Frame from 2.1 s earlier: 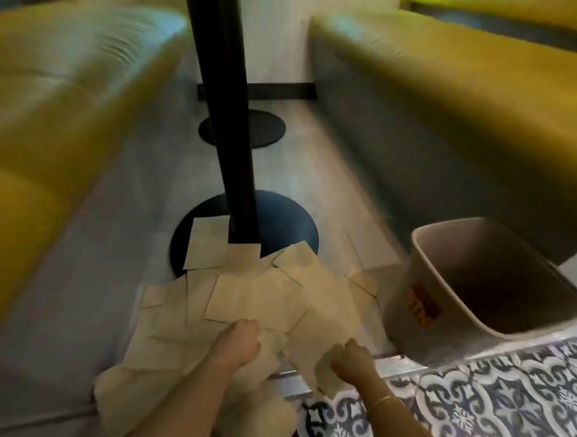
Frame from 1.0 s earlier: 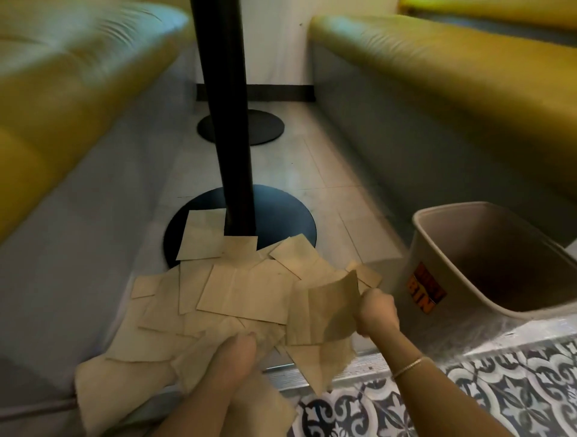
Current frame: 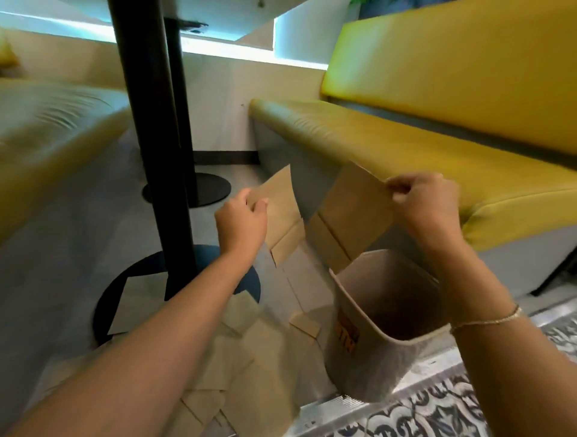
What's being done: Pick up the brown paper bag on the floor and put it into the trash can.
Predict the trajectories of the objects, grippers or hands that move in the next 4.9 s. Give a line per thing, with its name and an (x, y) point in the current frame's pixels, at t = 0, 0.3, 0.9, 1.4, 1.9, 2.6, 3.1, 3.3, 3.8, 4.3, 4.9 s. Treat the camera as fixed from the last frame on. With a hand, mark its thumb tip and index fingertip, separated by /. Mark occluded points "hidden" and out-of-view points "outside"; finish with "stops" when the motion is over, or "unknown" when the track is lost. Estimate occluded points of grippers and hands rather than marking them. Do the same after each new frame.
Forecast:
brown paper bag: (352, 216) (402, 260) hidden hidden hidden hidden hidden hidden hidden hidden hidden
brown paper bag: (279, 214) (359, 208) hidden hidden hidden hidden hidden hidden hidden hidden hidden
brown paper bag: (261, 396) (261, 396) (261, 396) (261, 396) (250, 409) (275, 312) (404, 237) (415, 278) (415, 320) hidden hidden
brown paper bag: hidden hidden hidden outside outside (258, 377) (281, 233) (308, 229) (386, 222) (390, 266) (393, 311)
left hand: (262, 192)/(254, 192) (342, 179)/(335, 178) (297, 290)/(297, 286) outside outside (244, 365)/(238, 355) (262, 226)/(254, 227) (287, 221)/(279, 217) (372, 209)/(370, 194) (284, 319)/(279, 308) (242, 373)/(242, 358)
right hand: (398, 189)/(384, 179) (426, 213)/(424, 213) (330, 261)/(327, 254) (285, 414)/(292, 399) (272, 430)/(292, 404) (294, 284)/(291, 274) (434, 198)/(422, 191) (407, 224)/(419, 214) (419, 190)/(404, 184) (333, 260)/(328, 252) (283, 376)/(285, 356)

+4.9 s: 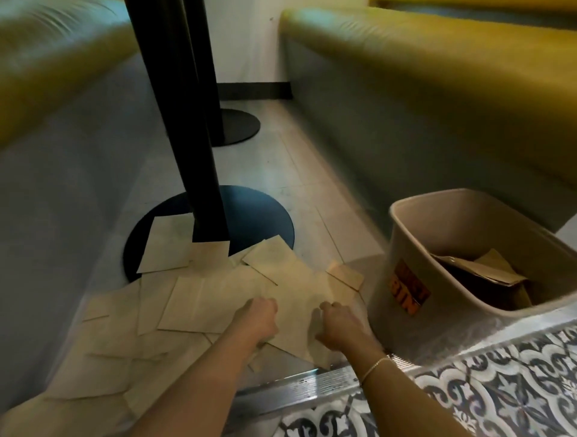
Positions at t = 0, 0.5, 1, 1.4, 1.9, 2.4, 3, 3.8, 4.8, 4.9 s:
brown paper bag: (299, 320) (304, 324) (298, 239) (481, 102) (541, 297) hidden hidden hidden hidden hidden
brown paper bag: hidden hidden (274, 296) (301, 240) (405, 178) (485, 166) hidden hidden hidden hidden
brown paper bag: (341, 284) (341, 284) (341, 284) (341, 284) (341, 284) (341, 284) (341, 284) (331, 290) (355, 159) (409, 136)
brown paper bag: (207, 305) (207, 305) (207, 305) (207, 305) (207, 305) (207, 305) (207, 305) (207, 305) (301, 211) (315, 192)
left hand: (272, 323)/(272, 308) (278, 316)/(280, 292) (280, 309)/(281, 305) (290, 239)/(288, 243) (381, 168)/(373, 172) (458, 151)/(440, 134) (311, 281)/(302, 273) (287, 310)/(277, 278) (268, 229)/(270, 232) (276, 211)/(278, 213)
right hand: (318, 330)/(320, 308) (312, 339)/(326, 327) (315, 254)/(309, 242) (508, 88)/(482, 67) (445, 270)/(459, 269) (544, 111)/(539, 103) (353, 215)/(344, 204) (317, 313)/(321, 296) (364, 174)/(359, 152) (418, 133)/(422, 96)

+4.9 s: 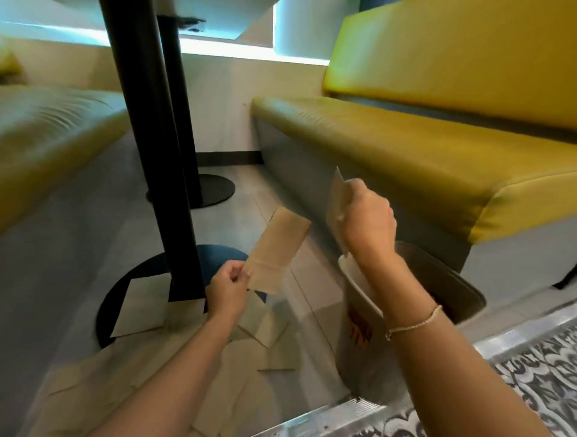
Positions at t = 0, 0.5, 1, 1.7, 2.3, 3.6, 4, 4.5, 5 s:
brown paper bag: (337, 209) (432, 312) hidden hidden hidden hidden hidden hidden hidden
brown paper bag: (278, 250) (376, 237) hidden hidden hidden hidden hidden hidden hidden
brown paper bag: (281, 353) (281, 353) (281, 353) (281, 343) (283, 342) (434, 314) hidden hidden hidden
brown paper bag: (263, 323) (263, 323) (256, 314) (251, 309) (251, 310) (413, 275) hidden hidden hidden
left hand: (247, 267)/(249, 269) (350, 238)/(344, 230) (286, 282)/(285, 284) (265, 341)/(266, 319) (262, 328)/(263, 330) (379, 238)/(365, 227) (269, 305)/(270, 302) (210, 409)/(203, 390) (230, 412)/(215, 388)
right hand: (344, 207)/(344, 182) (414, 234)/(424, 210) (305, 257)/(302, 245) (274, 358)/(299, 347) (278, 358)/(292, 354) (426, 231)/(433, 219) (304, 276)/(301, 268) (272, 392)/(275, 386) (253, 399)/(269, 380)

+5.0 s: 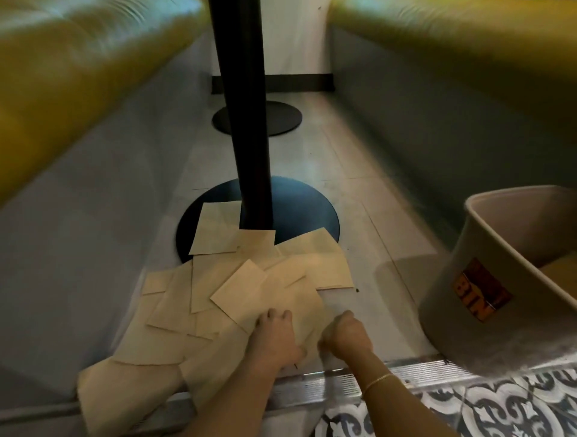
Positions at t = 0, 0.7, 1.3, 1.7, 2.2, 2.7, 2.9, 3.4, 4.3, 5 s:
brown paper bag: (311, 329) (333, 274) outside outside hidden hidden hidden hidden hidden hidden
brown paper bag: (252, 297) (277, 272) (540, 72) outside hidden hidden hidden hidden hidden hidden
brown paper bag: (317, 261) (317, 261) (317, 261) (317, 261) (317, 261) (317, 261) (317, 261) (335, 260) (553, 117) outside
brown paper bag: hidden hidden hidden hidden hidden (315, 273) (315, 273) (312, 271) (363, 145) outside
left hand: (303, 345)/(286, 319) (290, 282)/(292, 289) (519, 35)/(502, 92) outside (363, 269)/(360, 277) (293, 287)/(296, 262) (302, 284)/(304, 259) (325, 285)/(332, 284) (334, 153)/(333, 146) (550, 194)/(525, 185)
right hand: (325, 336)/(341, 321) (370, 254)/(361, 247) outside outside (418, 215)/(409, 209) (363, 295)/(362, 289) (358, 290)/(358, 287) (371, 269)/(366, 275) outside outside

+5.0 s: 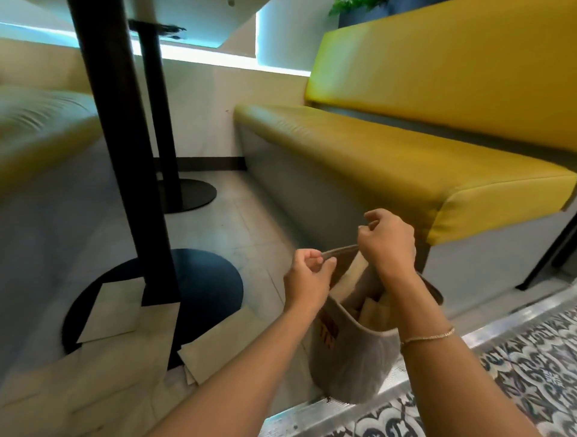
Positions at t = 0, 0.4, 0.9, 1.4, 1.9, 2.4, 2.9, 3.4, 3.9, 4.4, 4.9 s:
brown paper bag: (221, 344) (221, 344) (218, 338) (224, 352) (245, 346) (243, 284) (299, 232) (363, 281) (339, 278) stops
brown paper bag: hidden hidden hidden hidden (265, 362) (258, 322) (381, 258) hidden hidden hidden hidden
left hand: (332, 254)/(321, 249) (230, 345)/(219, 334) (207, 377)/(206, 368) (210, 380)/(192, 346) (229, 378)/(225, 361) (228, 314)/(230, 318) (301, 240)/(299, 245) (355, 270)/(339, 252) (183, 329)/(178, 323) (122, 348)/(127, 332) (125, 323)/(137, 308)
right hand: (363, 222)/(367, 209) (267, 282)/(265, 273) (262, 351)/(259, 344) (260, 369)/(261, 362) (261, 365)/(276, 357) (275, 267)/(266, 268) (400, 222)/(402, 213) (378, 228)/(386, 222) (221, 318)/(217, 316) (191, 360)/(190, 356) (189, 356)/(185, 351)

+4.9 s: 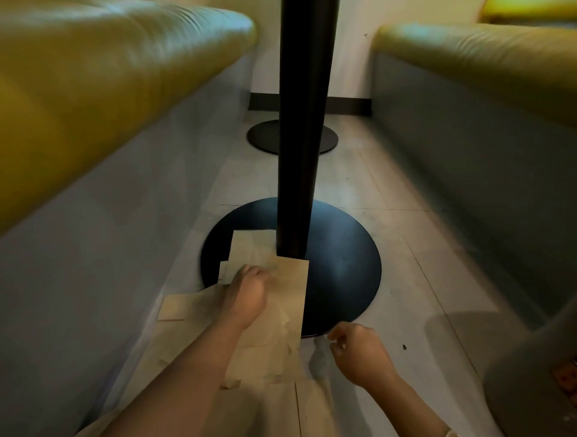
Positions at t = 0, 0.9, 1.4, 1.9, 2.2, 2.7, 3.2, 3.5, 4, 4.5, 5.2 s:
brown paper bag: (252, 255) (352, 316) (388, 300) outside outside outside hidden hidden hidden hidden hidden
brown paper bag: hidden (249, 289) (251, 296) (396, 252) outside outside hidden hidden hidden hidden hidden
left hand: (265, 275)/(275, 260) (249, 298)/(227, 285) (238, 307)/(225, 297) (393, 223)/(381, 206) outside outside (384, 357)/(359, 353) outside/(294, 383) outside/(301, 392) outside/(313, 423) (266, 381)/(257, 332)
right hand: (332, 335)/(325, 326) (385, 314)/(386, 305) (425, 293)/(414, 274) outside outside outside (490, 303)/(480, 287) (408, 389)/(402, 364) (396, 405)/(391, 374) (395, 436)/(391, 390) (423, 389)/(419, 368)

